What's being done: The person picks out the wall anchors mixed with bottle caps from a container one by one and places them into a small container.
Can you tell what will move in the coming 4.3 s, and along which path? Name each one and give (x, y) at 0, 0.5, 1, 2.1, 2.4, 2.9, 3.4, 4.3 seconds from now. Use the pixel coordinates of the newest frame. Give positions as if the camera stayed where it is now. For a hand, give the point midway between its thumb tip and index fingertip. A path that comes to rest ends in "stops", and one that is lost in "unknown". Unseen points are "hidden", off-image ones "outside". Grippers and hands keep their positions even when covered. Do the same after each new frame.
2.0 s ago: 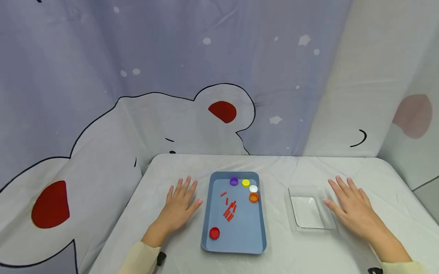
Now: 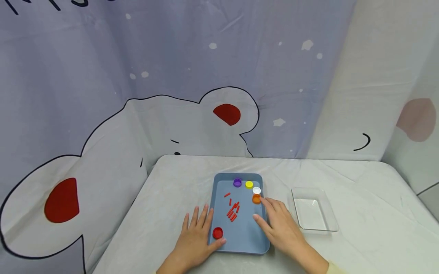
right hand: (254, 205) (240, 209) (233, 215) (232, 219) stops

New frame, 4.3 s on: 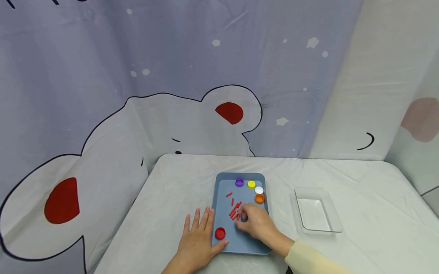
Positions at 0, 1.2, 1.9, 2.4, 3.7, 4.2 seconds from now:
red wall anchor: (238, 217) (256, 215) (286, 207) (308, 202) (309, 218) (309, 218)
right hand: (236, 219) (252, 217) (281, 208) (303, 203) (311, 199) (295, 200)

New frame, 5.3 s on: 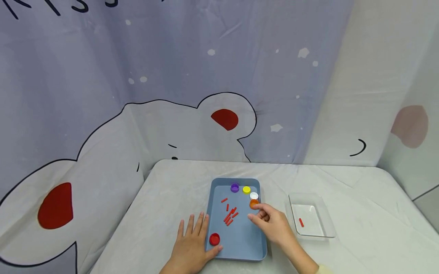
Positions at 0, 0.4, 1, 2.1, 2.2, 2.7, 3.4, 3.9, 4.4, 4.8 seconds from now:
right hand: (247, 211) (238, 213) (229, 218) (226, 225) (226, 225) (226, 224) (231, 224) (230, 226) stops

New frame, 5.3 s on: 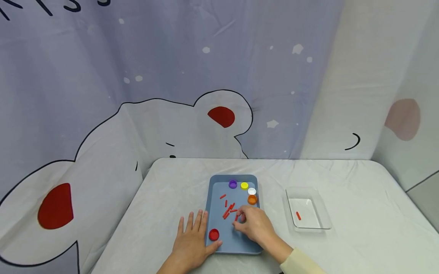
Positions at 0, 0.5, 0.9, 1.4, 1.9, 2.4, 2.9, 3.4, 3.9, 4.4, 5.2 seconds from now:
red wall anchor: (237, 218) (245, 213) (255, 207) (268, 202) (280, 199) (293, 196) (300, 196) (300, 194) (299, 210) stops
right hand: (234, 219) (242, 214) (251, 208) (263, 203) (275, 199) (288, 196) (294, 197) (294, 195) (290, 194) (274, 195) (252, 200)

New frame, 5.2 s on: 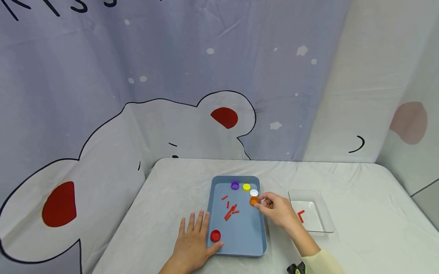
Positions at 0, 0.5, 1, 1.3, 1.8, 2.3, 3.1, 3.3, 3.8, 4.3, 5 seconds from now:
red wall anchor: (228, 217) (228, 217) (228, 217) (228, 217) (228, 217) (228, 217) (228, 217) (228, 218) (228, 217) (230, 217) (238, 212)
right hand: (255, 201) (243, 205) (235, 210) (230, 215) (226, 220) (226, 219) (225, 218) (225, 219) (225, 218) (229, 219) (235, 212)

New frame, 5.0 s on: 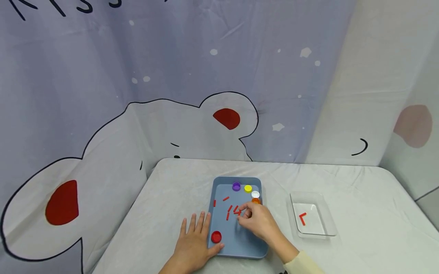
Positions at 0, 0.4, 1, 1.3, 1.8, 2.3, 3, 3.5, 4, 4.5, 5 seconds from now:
red wall anchor: (239, 213) (247, 211) (265, 210) (278, 205) (291, 204) (303, 205) (317, 207) (312, 223) stops
right hand: (237, 213) (243, 212) (262, 210) (273, 205) (286, 205) (298, 205) (311, 206) (310, 205) (290, 203) (270, 204) (252, 206)

